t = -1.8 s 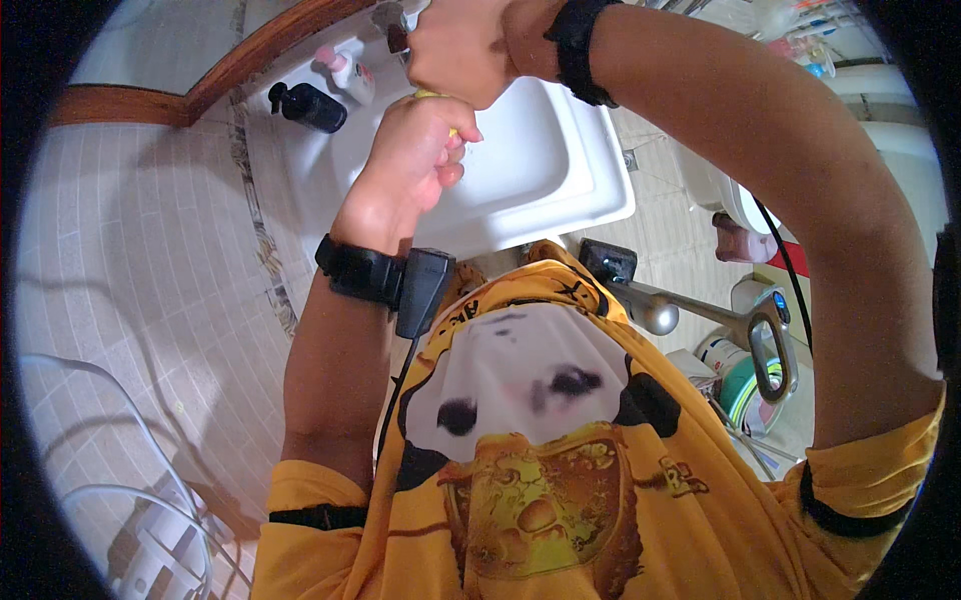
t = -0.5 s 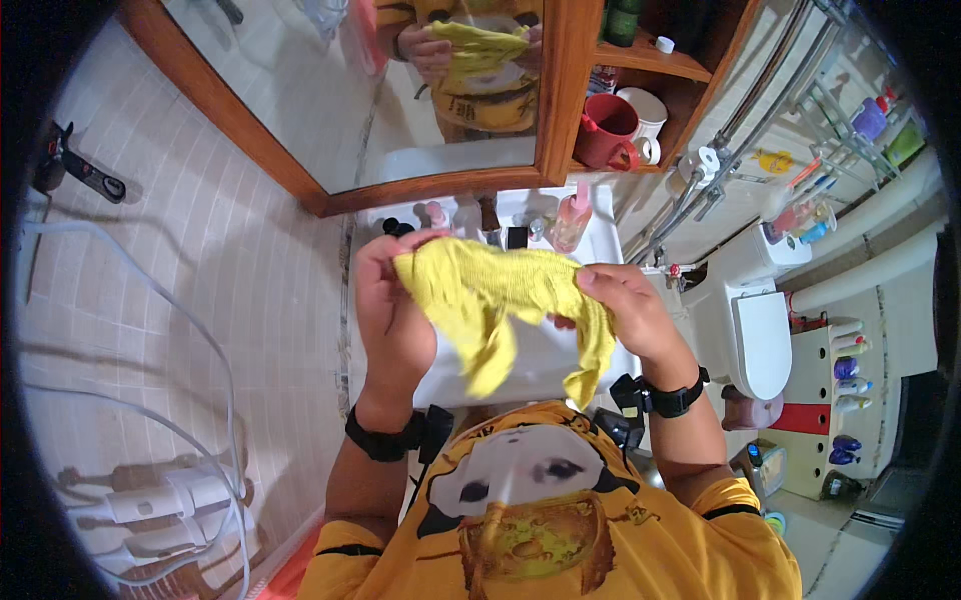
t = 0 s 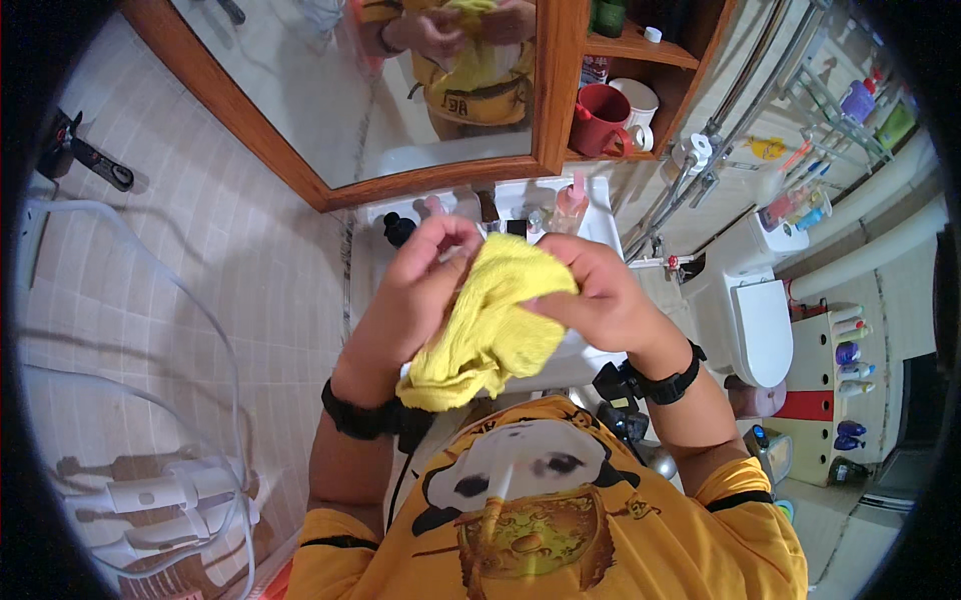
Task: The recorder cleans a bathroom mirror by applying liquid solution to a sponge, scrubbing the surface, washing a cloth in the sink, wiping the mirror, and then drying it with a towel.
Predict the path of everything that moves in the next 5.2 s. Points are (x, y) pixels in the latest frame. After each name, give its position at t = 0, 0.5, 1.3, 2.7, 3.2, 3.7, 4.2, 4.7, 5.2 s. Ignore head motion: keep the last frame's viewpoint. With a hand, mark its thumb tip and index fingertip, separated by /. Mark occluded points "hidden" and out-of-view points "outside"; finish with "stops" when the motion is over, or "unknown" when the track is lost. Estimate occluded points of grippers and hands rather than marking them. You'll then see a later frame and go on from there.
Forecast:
yellow cloth: (488, 318) (508, 298) (550, 301) (488, 318) (548, 180) hidden hidden (326, 86) hidden
left hand: (474, 260)/(478, 243) (436, 302)/(473, 275) (363, 294)/(441, 257) (479, 292)/(484, 272) (514, 417)/(504, 340) (383, 361)/(404, 349) (342, 352)/(385, 333) (352, 349)/(394, 339) (333, 346)/(380, 335)
right hand: (523, 306)/(508, 268) (606, 220)/(567, 214) (711, 251)/(677, 235) (528, 389)/(523, 353) (572, 185)/(534, 164) unknown

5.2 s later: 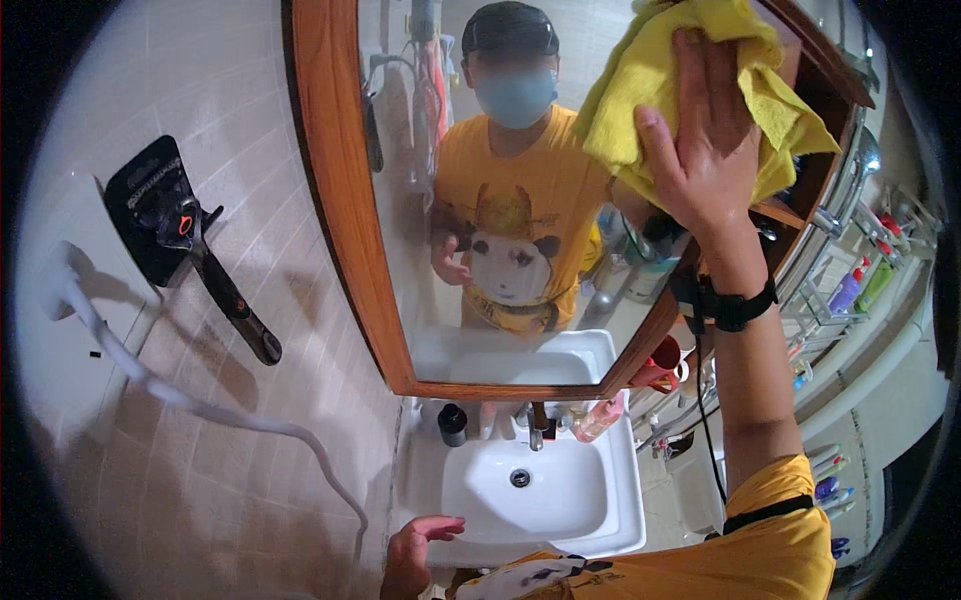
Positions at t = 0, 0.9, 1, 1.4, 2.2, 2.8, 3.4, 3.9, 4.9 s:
yellow cloth: (694, 102) (629, 170) (550, 289) (501, 196) (429, 231) (621, 51) (643, 244) (635, 236) (553, 347)
left hand: (420, 532)/(454, 523) (395, 553)/(425, 543) (395, 552)/(431, 543) (388, 556)/(425, 546) (413, 574)/(445, 559) (432, 527)/(465, 522) (427, 543)/(455, 534) (408, 546)/(435, 536) (385, 564)/(423, 555)
right hand: (645, 106)/(680, 32) (566, 180)/(589, 115) (500, 349)/(502, 323) (486, 244)/(470, 217) (432, 290)/(411, 260) (553, 81)/(576, 86) (581, 263)/(635, 210) (573, 252)/(605, 191) unknown

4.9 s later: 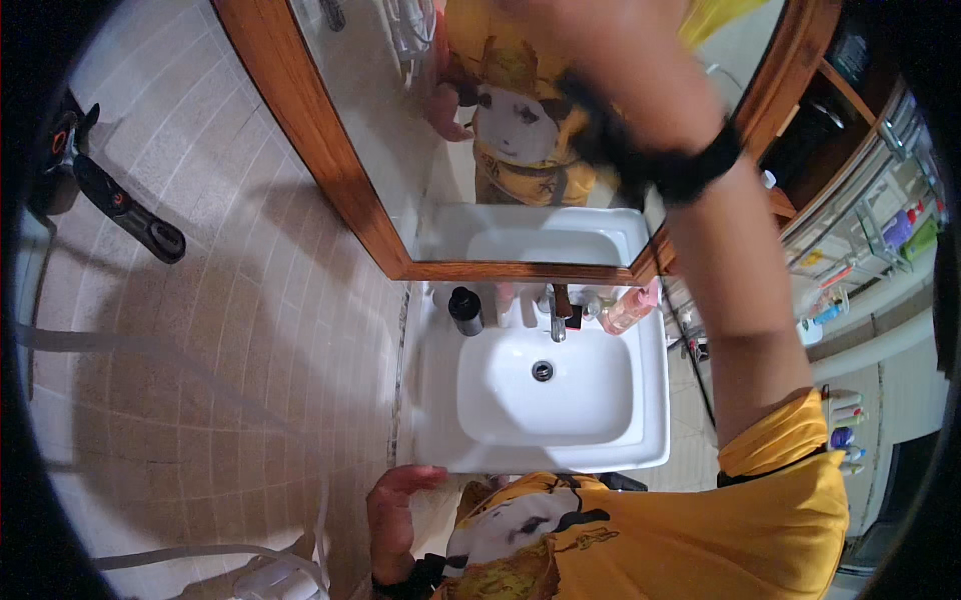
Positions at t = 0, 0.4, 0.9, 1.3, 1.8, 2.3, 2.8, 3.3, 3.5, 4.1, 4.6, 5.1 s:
yellow cloth: (583, 217) (558, 251) outside (523, 128) (572, 300) (561, 434) (597, 352) (597, 343) (601, 351) (559, 398) (538, 412) (513, 420)
small clear bottle: (593, 307) (593, 307) (593, 307) (593, 307) (593, 307) (593, 307) (593, 307) (600, 316) (601, 326) (629, 393) (606, 430) (592, 429)
white bottle cap: (767, 178) (767, 178) (767, 178) (767, 178) (767, 178) (767, 178) (774, 174) (770, 173) (774, 177) (625, 386) (606, 418) (592, 409)
left hand: (382, 486)/(429, 469) (379, 505)/(430, 480) (382, 484)/(432, 460) (357, 495)/(405, 470) (465, 448)/(468, 409) (562, 427)/(565, 409) (598, 334)/(578, 312) (596, 323)/(581, 305) (600, 331)/(589, 314) (627, 397)/(615, 375) (607, 429)/(598, 407) (588, 430)/(581, 404)

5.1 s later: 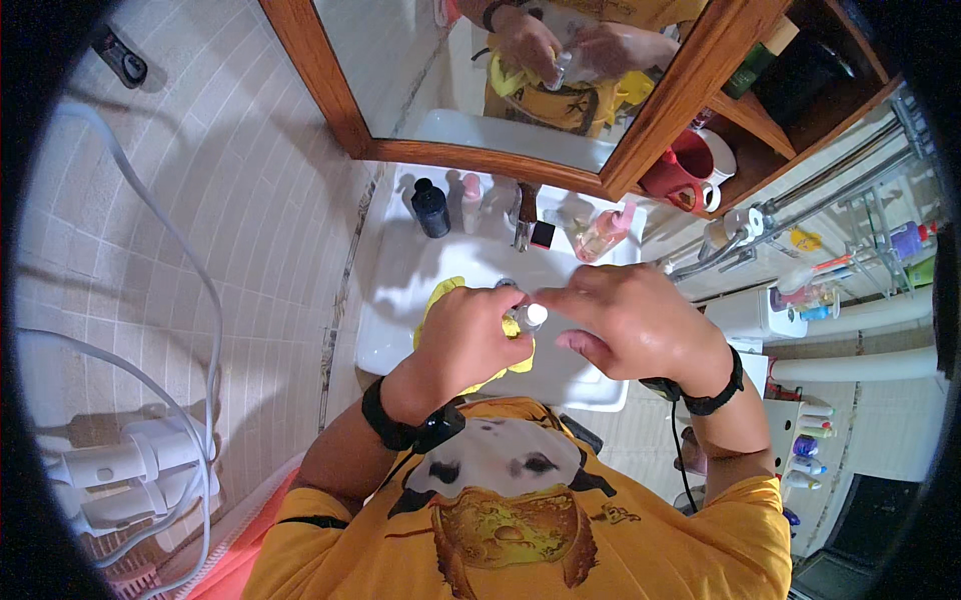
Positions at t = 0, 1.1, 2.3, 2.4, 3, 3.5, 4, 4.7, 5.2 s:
yellow cloth: (447, 307) (409, 475) outside outside (163, 557) (104, 484) (101, 492) (89, 491) (84, 482)
small clear bottle: (522, 316) (386, 450) outside outside (150, 554) (95, 480) (95, 492) (84, 492) (79, 481)
white bottle cap: (536, 313) (377, 458) outside outside (162, 559) (105, 486) (104, 499) (90, 499) (84, 486)
red and black sponge block: (542, 234) (548, 233) outside outside (137, 503) (85, 439) (93, 449) (79, 487) (71, 444)
left hand: (527, 333)/(524, 304) (402, 457)/(378, 440) outside outside (160, 554)/(156, 552) (103, 482)/(101, 480) (100, 492)/(101, 494) (88, 494)/(89, 494) (82, 483)/(83, 482)
right hand: (573, 345)/(564, 304) (534, 235)/(541, 237) outside outside/(213, 598) (138, 516)/(133, 505) (84, 447)/(82, 439) (91, 453)/(90, 450) (80, 486)/(79, 484) (70, 448)/(69, 445)

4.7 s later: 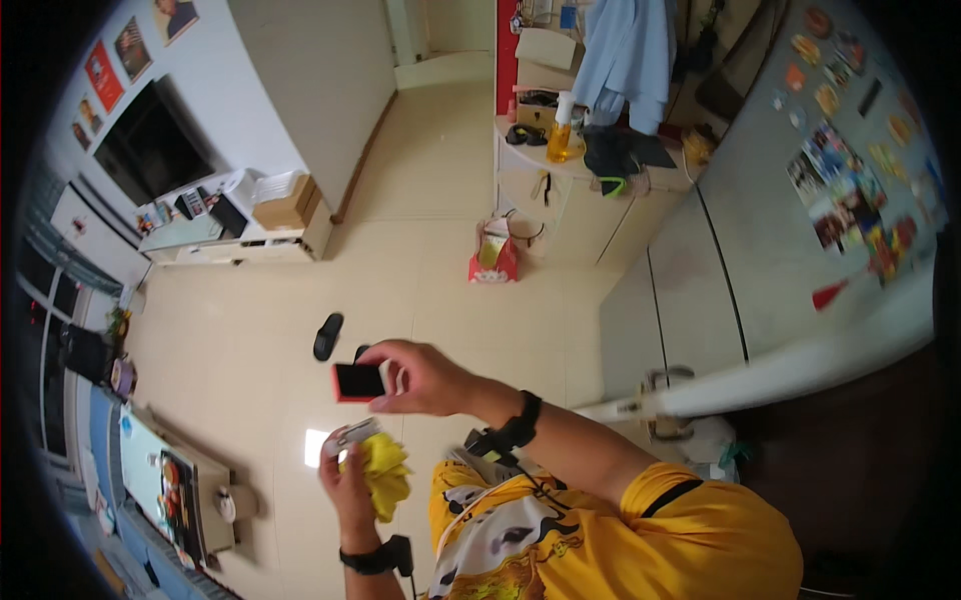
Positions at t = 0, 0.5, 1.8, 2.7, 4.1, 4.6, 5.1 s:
yellow cloth: (384, 471) (335, 212) (411, 33) (410, 6) (414, 11) (429, 41) (430, 43)
small clear bottle: (357, 433) (333, 175) (412, 22) outside (418, 4) (429, 33) (433, 35)
white bottle cap: (332, 447) (317, 173) (406, 20) outside (421, 5) (431, 33) (435, 34)
red and black sponge block: (359, 382) (457, 167) (436, 26) (423, 3) (399, 20) (381, 46) (386, 48)
left hand: (353, 441)/(349, 427) (330, 192)/(331, 189) (411, 30)/(410, 30) (407, 4)/(403, 5) (416, 8)/(418, 8) (429, 36)/(434, 36) (431, 39)/(438, 39)
right hand: (375, 405)/(365, 360) (456, 179)/(460, 163) (437, 29)/(438, 24) (425, 4)/(424, 2) (403, 19)/(396, 20) (385, 45)/(378, 46) (389, 46)/(384, 49)

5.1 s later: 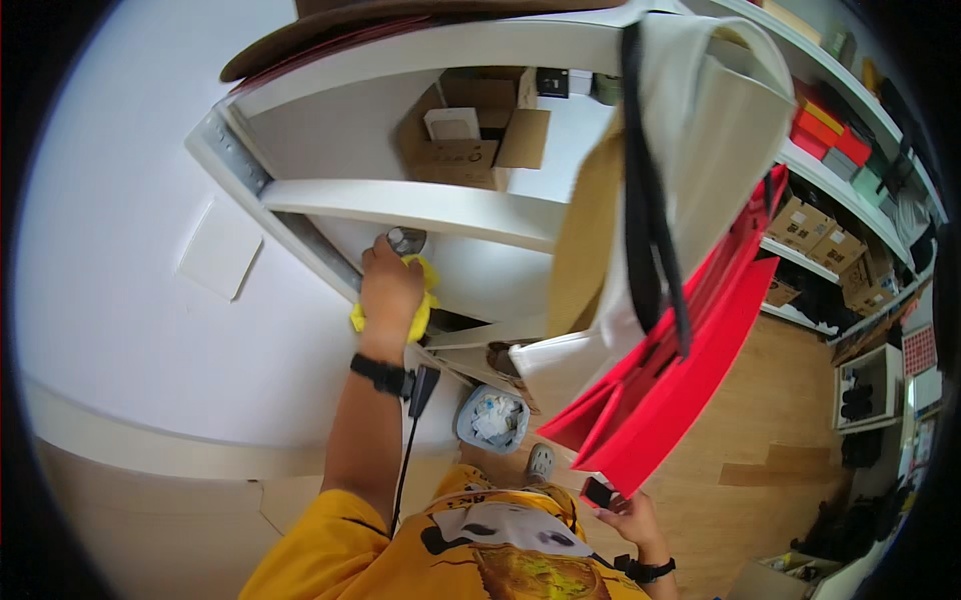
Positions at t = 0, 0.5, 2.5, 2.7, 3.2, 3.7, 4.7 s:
yellow cloth: (413, 300) (364, 533) (161, 310) (187, 255) (283, 159) (340, 105) (381, 83)
small clear bottle: (402, 240) (387, 253) hidden hidden hidden hidden hidden
red and black sponge block: (599, 492) (435, 310) hidden hidden hidden hidden hidden
left hand: (411, 258)/(388, 242) (361, 511)/(357, 497) (150, 318)/(169, 301) (181, 254)/(198, 246) (285, 149)/(293, 153) (341, 100)/(346, 103) (371, 83)/(378, 89)
right hand: (594, 508)/(608, 485) (423, 335)/(441, 287) (158, 310)/(162, 306) (182, 263)/(191, 253) (321, 152)/(341, 146) (371, 88)/(381, 83) (357, 71)/(352, 71)

